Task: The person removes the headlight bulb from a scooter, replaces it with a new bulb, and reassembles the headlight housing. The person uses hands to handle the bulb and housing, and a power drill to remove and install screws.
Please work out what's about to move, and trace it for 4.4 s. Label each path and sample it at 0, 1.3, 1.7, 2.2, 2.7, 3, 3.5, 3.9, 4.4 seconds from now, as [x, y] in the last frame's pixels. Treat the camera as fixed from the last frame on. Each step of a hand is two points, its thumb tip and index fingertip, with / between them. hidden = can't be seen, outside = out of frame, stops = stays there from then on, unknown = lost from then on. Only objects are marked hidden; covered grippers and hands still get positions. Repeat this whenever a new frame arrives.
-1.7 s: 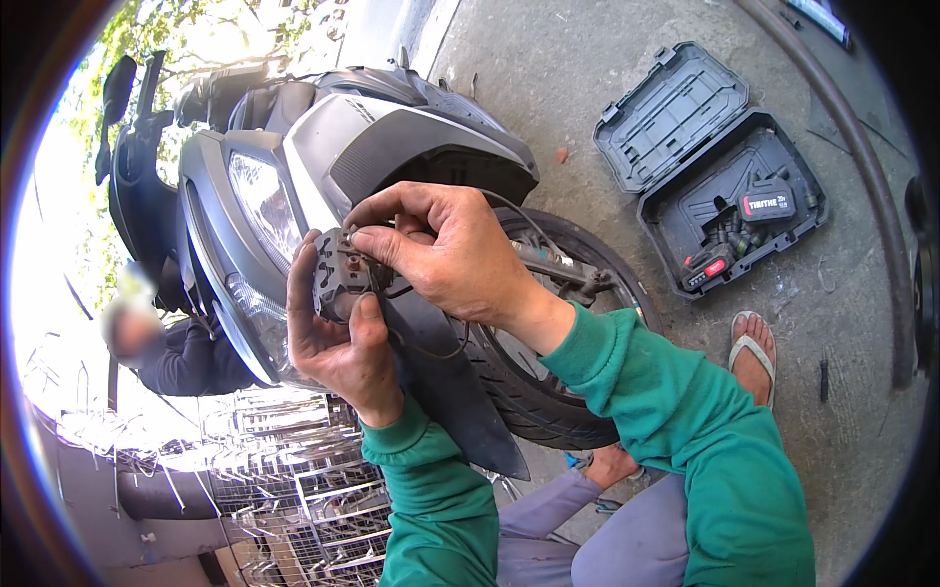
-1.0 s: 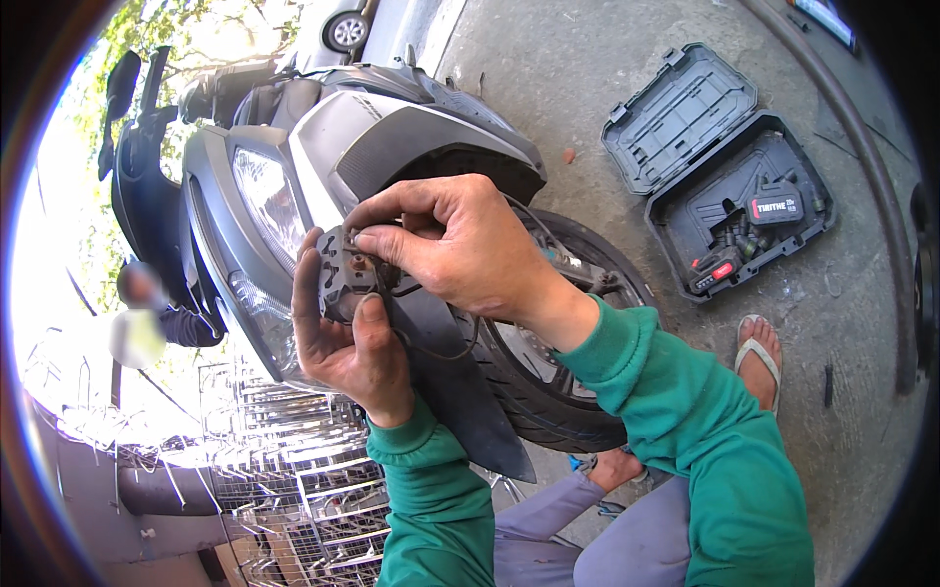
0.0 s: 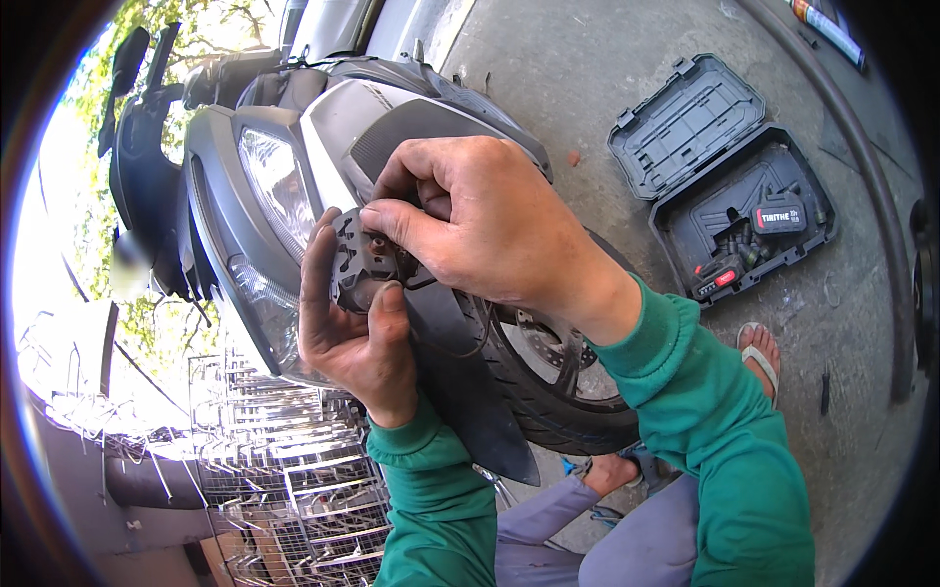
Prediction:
right hand: [380, 212]/[394, 201] [373, 208]/[391, 192] [379, 219]/[382, 192] [390, 221]/[381, 193] [382, 219]/[386, 194] [363, 219]/[379, 200] [369, 195]/[393, 181] [366, 214]/[378, 197] [364, 214]/[387, 195]

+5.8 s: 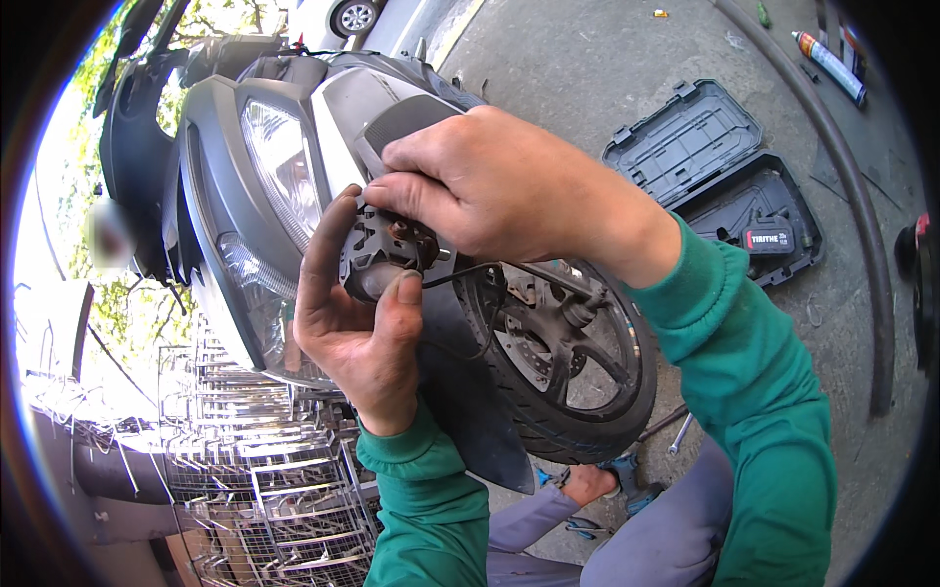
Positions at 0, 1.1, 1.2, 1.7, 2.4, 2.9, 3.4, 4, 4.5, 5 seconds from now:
black finned auxiliary light: [383, 248] [396, 229] stops
small metal bolt: hidden [682, 544] outside [539, 575] [514, 552] [514, 551] [523, 551] [501, 559] [401, 526] [399, 254]
left hand: [409, 279]/[340, 202] [501, 580]/[482, 581] outside [508, 521]/[523, 515] [445, 554]/[479, 505] [438, 573]/[467, 507] [438, 580]/[466, 505] [500, 567]/[492, 557] [396, 523]/[400, 503] [399, 269]/[404, 247]
right hand: [385, 194]/[411, 182] [695, 555]/[664, 521] outside [520, 558]/[511, 540] [523, 557]/[509, 551] [523, 556]/[511, 552] [525, 557]/[521, 543] [519, 557]/[501, 558] [421, 534]/[392, 547] [329, 243]/[335, 148]

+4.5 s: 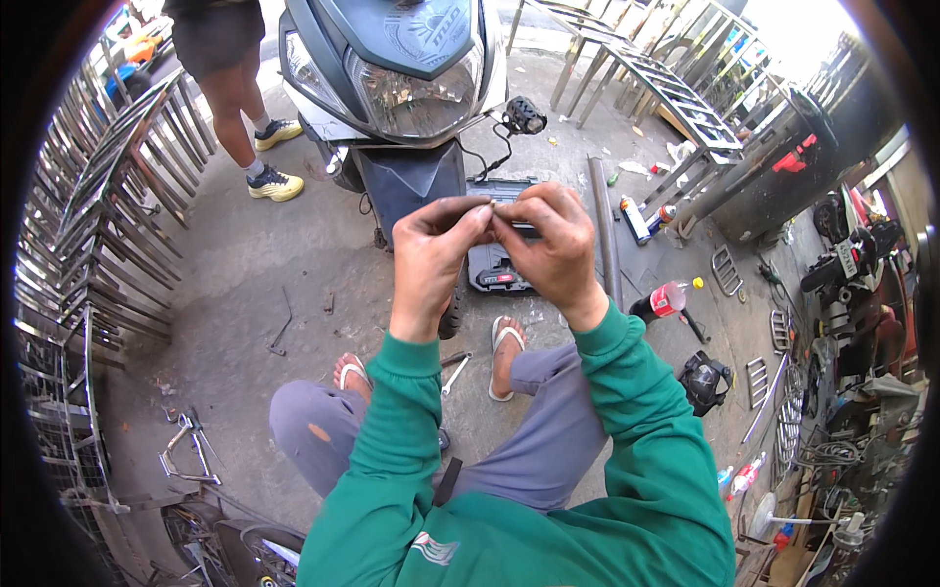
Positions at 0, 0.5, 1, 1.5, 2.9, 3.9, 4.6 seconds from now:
small metal bolt: [491, 208] [505, 121] [508, 113] [511, 109] hidden hidden hidden
left hand: [479, 209]/[484, 199] [503, 125]/[503, 121] [504, 122]/[504, 113] [505, 120]/[506, 110] [505, 114]/[499, 104] [494, 112]/[486, 105] [485, 114]/[485, 110]
right hand: [497, 220]/[503, 209] [529, 99]/[527, 78] [541, 96]/[518, 105] [542, 96]/[518, 104] [527, 98]/[509, 104] [521, 95]/[511, 95] [519, 97]/[514, 94]

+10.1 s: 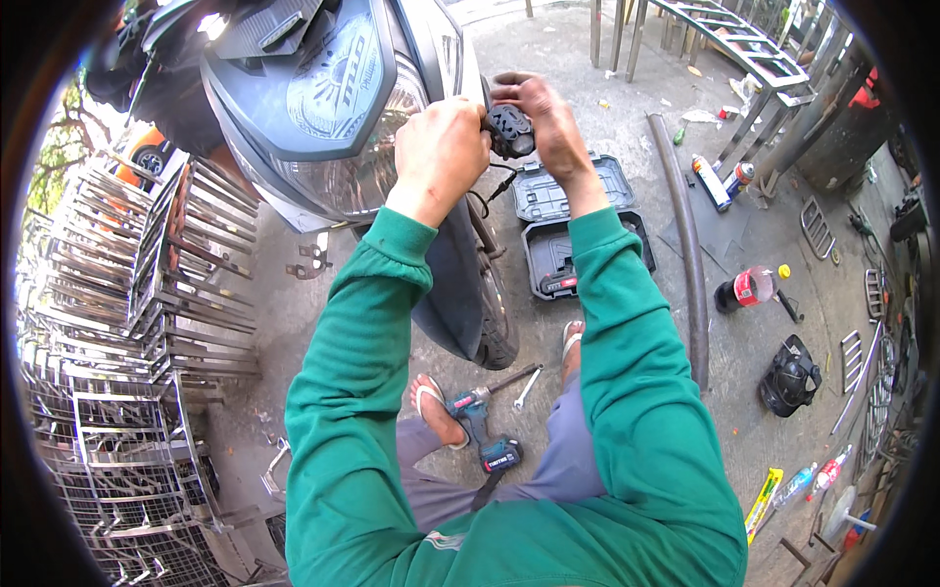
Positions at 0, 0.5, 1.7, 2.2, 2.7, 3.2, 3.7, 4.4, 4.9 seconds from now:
black finned auxiliary light: [508, 131] [512, 129] [507, 126] [507, 125] [509, 122] [508, 125] [550, 128] hidden hidden
left hand: [480, 134]/[478, 124] [483, 126]/[473, 121] [475, 119]/[469, 109] [479, 122]/[468, 113] [480, 121]/[471, 112] [477, 125]/[469, 121] [511, 119]/[506, 112] [476, 505]/[460, 470] [419, 509]/[404, 481]
right hand: [523, 84]/[503, 80] [534, 102]/[531, 110] [503, 152]/[536, 119] [503, 148]/[532, 121] [506, 144]/[536, 118] [513, 146]/[536, 118] [536, 130]/[549, 107] [459, 351]/[457, 341] [434, 379]/[436, 365]

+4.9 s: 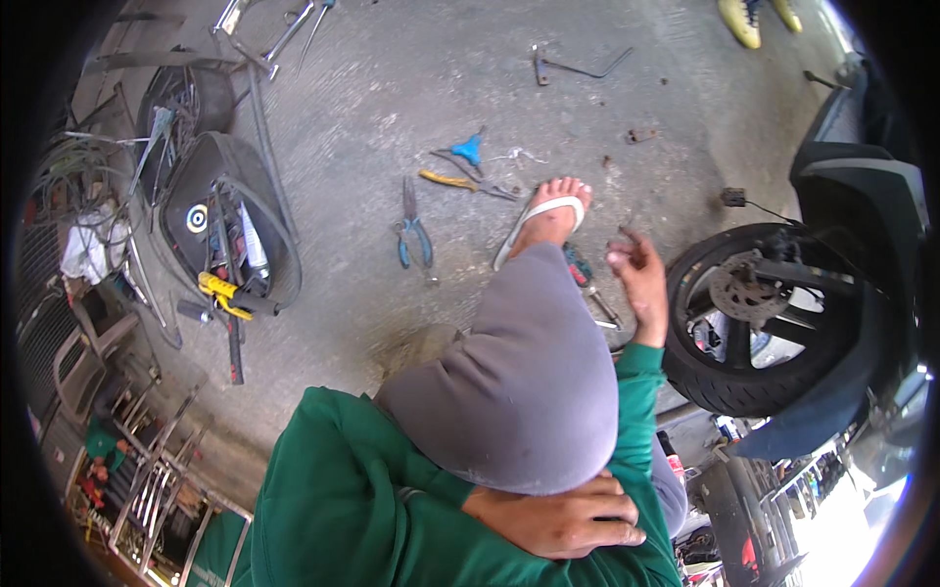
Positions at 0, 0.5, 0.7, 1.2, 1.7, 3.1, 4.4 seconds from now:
black finned auxiliary light: [733, 197] [739, 195] [730, 192] [643, 214] [700, 444] [777, 391] [908, 333]
left hand: [595, 540]/[638, 531] [561, 542]/[584, 547] [560, 525]/[574, 522] [571, 533]/[594, 532] [811, 454]/[820, 416] [811, 405]/[832, 351] unknown
right hand: [614, 248]/[621, 229] [731, 185]/[728, 200] [723, 175]/[736, 199] [679, 200]/[654, 208] [745, 405]/[716, 404] [843, 354]/[839, 350] [848, 404]/[845, 389]

